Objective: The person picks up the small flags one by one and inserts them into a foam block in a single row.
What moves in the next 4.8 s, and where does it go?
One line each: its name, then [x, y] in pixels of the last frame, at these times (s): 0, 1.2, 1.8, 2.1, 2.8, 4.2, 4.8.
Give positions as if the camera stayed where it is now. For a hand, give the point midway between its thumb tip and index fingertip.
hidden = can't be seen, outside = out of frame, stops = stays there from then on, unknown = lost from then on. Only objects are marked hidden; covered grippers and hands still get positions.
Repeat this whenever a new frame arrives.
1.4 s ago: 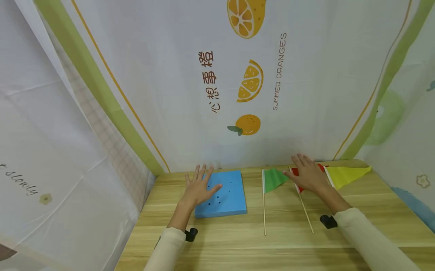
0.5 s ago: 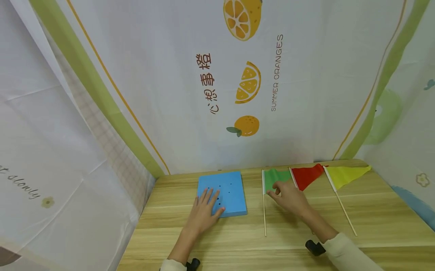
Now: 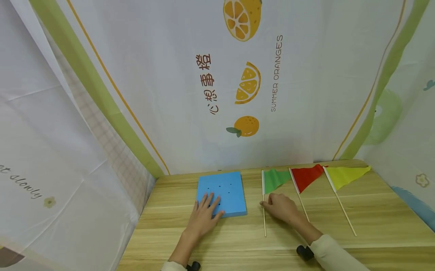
green flag on a stick: [271, 182] [271, 182] [264, 177] [259, 172] [243, 153] [215, 141] [209, 143]
right hand: [263, 206] [268, 211] [263, 202] [260, 197] [246, 183] [216, 169] [208, 167]

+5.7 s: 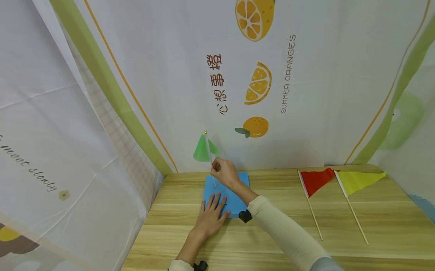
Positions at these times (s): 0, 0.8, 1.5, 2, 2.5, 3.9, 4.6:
right hand: [208, 170] [208, 172] [208, 174] [208, 173] [222, 171] [305, 176] [312, 199]

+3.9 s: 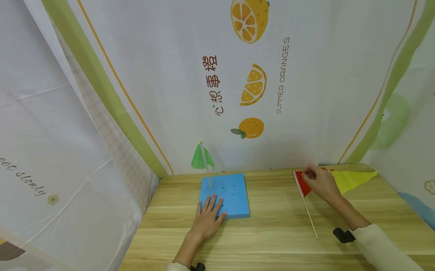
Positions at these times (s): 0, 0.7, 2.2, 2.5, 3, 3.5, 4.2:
red flag on a stick: [302, 185] [302, 185] [307, 182] [306, 182] [302, 177] [300, 168] [298, 154]
right hand: [300, 176] [307, 198] [309, 206] [308, 205] [304, 202] [301, 193] [295, 183]

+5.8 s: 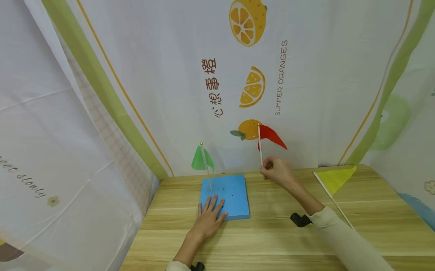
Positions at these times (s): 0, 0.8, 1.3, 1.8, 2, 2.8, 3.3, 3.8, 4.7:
red flag on a stick: [265, 135] [243, 134] [233, 134] [225, 135] [223, 136] [218, 141] [220, 141] [218, 147] [218, 149]
right hand: [261, 170] [238, 167] [230, 166] [223, 165] [221, 165] [216, 169] [216, 168] [216, 173] [223, 173]

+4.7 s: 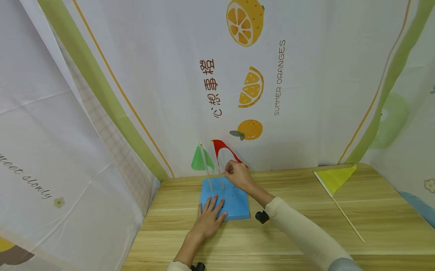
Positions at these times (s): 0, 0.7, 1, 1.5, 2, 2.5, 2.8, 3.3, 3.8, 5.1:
right hand: [222, 173] [243, 175] [254, 175] [276, 173] [296, 175] [315, 179] [324, 185] [332, 197] stops

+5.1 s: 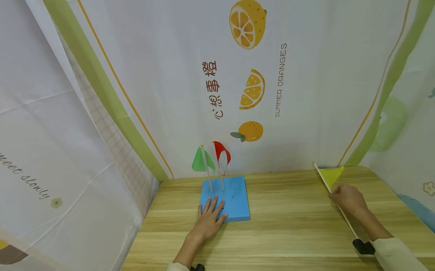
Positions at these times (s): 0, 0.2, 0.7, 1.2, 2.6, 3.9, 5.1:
yellow flag on a stick: [329, 177] [325, 173] [318, 163] [316, 152] [306, 141] [282, 135] [253, 136]
right hand: [332, 199] [328, 196] [322, 189] [319, 183] [299, 168] [276, 162] [250, 164]

